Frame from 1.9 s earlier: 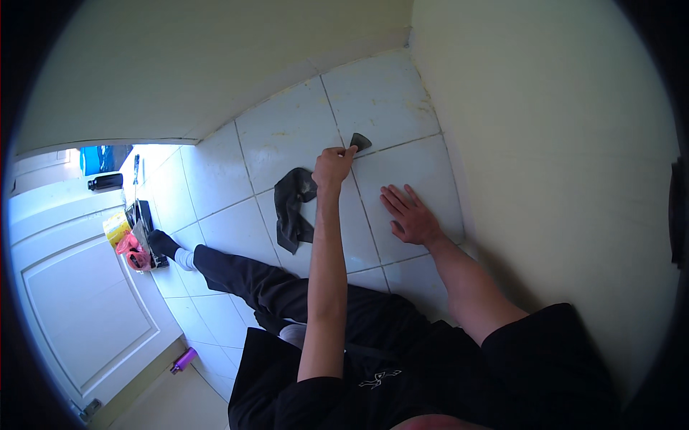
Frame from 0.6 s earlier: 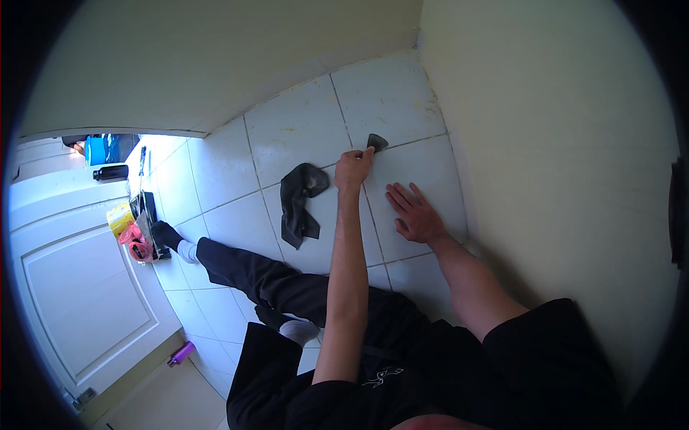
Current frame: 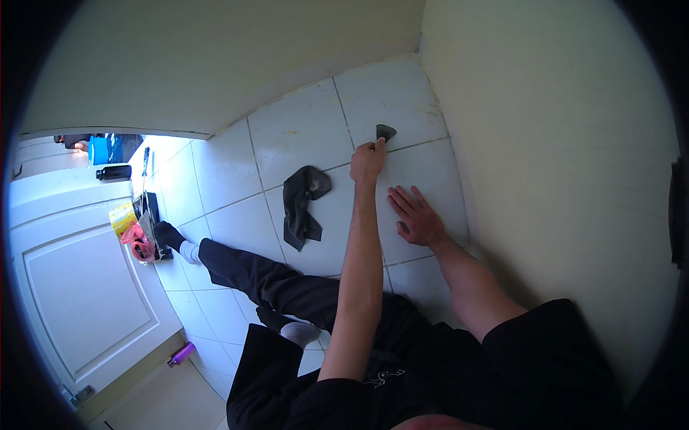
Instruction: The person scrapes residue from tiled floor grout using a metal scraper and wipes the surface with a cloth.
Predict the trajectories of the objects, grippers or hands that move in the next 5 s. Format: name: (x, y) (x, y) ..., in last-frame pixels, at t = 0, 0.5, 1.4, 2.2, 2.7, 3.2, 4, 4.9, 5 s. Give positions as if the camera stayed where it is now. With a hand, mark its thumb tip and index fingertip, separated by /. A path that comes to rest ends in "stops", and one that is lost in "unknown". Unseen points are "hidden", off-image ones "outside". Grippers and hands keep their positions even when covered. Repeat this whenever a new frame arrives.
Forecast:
metal scraper: (383, 135) (376, 168) (365, 151) (359, 129) (374, 170) (365, 165) (361, 151) (353, 151) (358, 159)
left hand: (382, 140)/(376, 150) (380, 177)/(388, 179) (364, 156)/(372, 165) (360, 131)/(363, 149) (375, 173)/(376, 185) (363, 170)/(372, 186) (355, 159)/(364, 174) (349, 160)/(358, 173) (352, 164)/(361, 178)

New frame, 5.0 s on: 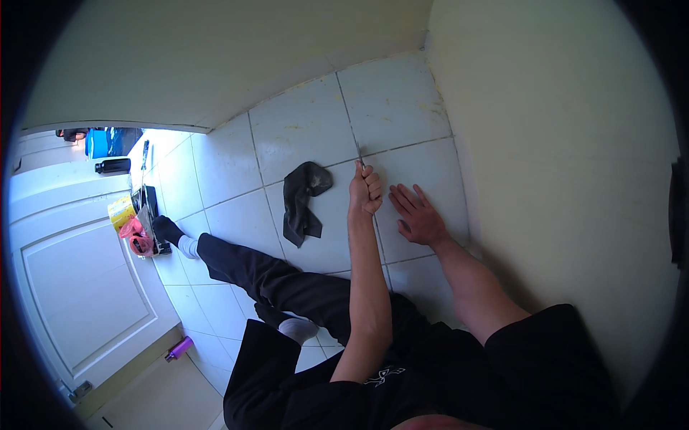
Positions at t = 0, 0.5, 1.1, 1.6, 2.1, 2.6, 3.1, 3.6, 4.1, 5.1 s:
metal scraper: (361, 156) (351, 124) (346, 166) (348, 181) (339, 150) (352, 181) (380, 182) (396, 176) (398, 183) (369, 161)
left hand: (355, 160)/(363, 175) (345, 128)/(353, 139) (339, 171)/(351, 185) (345, 186)/(355, 199) (340, 156)/(348, 164) (354, 190)/(363, 198) (379, 197)/(388, 192) (391, 194)/(399, 192) (384, 189)/(389, 199) (369, 164)/(355, 178)

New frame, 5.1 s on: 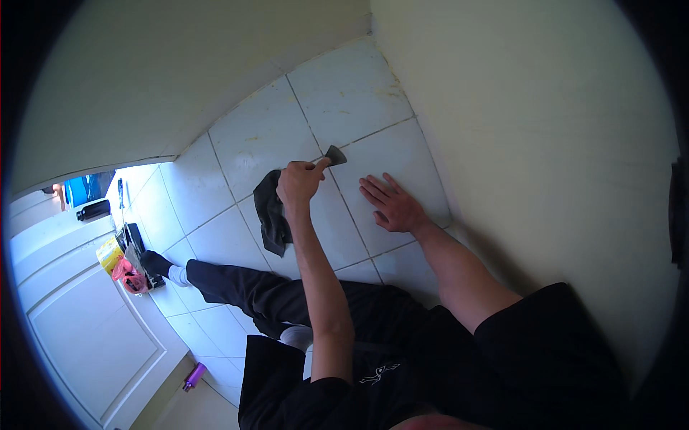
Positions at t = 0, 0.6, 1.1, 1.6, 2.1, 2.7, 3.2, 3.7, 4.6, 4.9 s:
metal scraper: (333, 158) (394, 137) (363, 144) (405, 130) (381, 147) (365, 151) (409, 146) (382, 157) (414, 165) (419, 167)
left hand: (332, 161)/(321, 177) (392, 140)/(380, 155) (363, 144)/(349, 159) (399, 134)/(385, 146) (377, 148)/(361, 160) (366, 152)/(351, 166) (406, 150)/(391, 160) (379, 159)/(363, 170) (413, 167)/(397, 174) (415, 169)/(400, 174)

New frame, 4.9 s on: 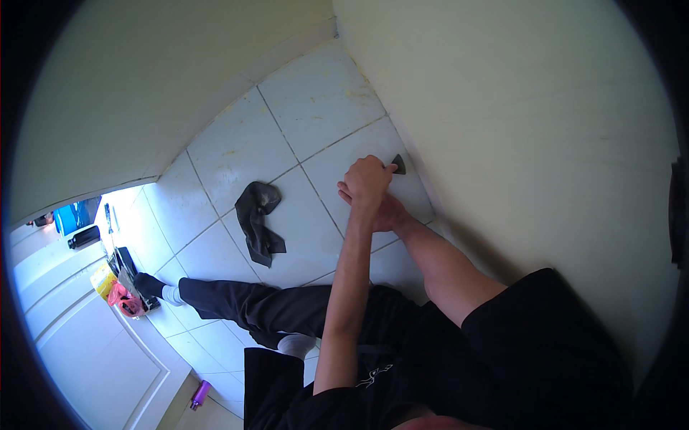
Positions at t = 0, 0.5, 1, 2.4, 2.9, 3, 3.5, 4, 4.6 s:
metal scraper: (396, 166) (410, 175) (368, 162) (371, 150) (339, 146) (376, 133) (347, 152) (347, 135) (343, 150)
left hand: (392, 168)/(378, 174) (402, 178)/(389, 181) (366, 165)/(355, 170) (375, 152)/(363, 160) (339, 148)/(328, 161) (369, 136)/(357, 148) (347, 154)/(338, 171) (346, 137)/(339, 152) (341, 151)/(333, 168)

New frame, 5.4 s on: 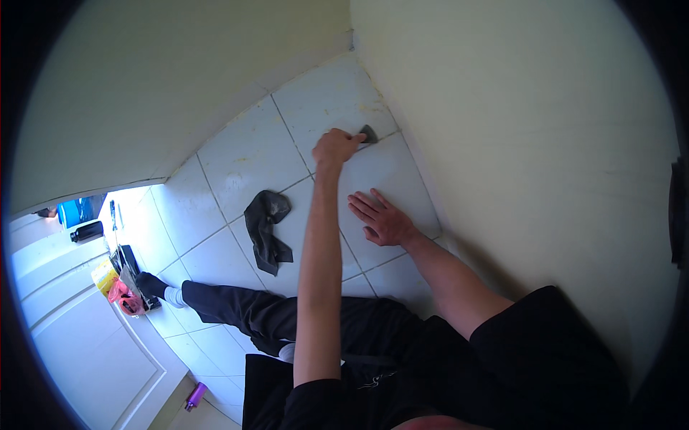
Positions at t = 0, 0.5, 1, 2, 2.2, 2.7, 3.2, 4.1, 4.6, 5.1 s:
metal scraper: (366, 135) (345, 138) (349, 140) (350, 142) (356, 140) (354, 141) (354, 141) (390, 125) (390, 126) (387, 139)
left hand: (363, 137)/(351, 149) (342, 142)/(331, 154) (348, 144)/(330, 150) (348, 144)/(333, 154) (353, 141)/(336, 149) (351, 142)/(336, 151) (354, 142)/(333, 145) (390, 126)/(370, 132) (383, 131)/(367, 138) (381, 140)/(373, 149)

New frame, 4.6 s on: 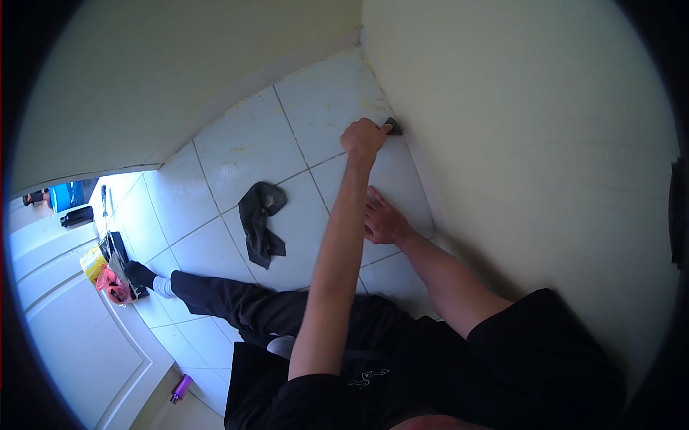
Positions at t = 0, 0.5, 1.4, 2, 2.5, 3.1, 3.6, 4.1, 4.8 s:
metal scraper: (392, 127) (387, 139) (379, 129) (392, 131) (328, 155) (295, 145) (294, 153) (346, 143) (321, 158)
left hand: (385, 131)/(368, 137) (382, 140)/(373, 148) (377, 129)/(363, 139) (385, 129)/(368, 137) (328, 158)/(318, 173) (296, 146)/(279, 154) (295, 155)/(283, 171) (348, 147)/(342, 160) (323, 163)/(332, 167)

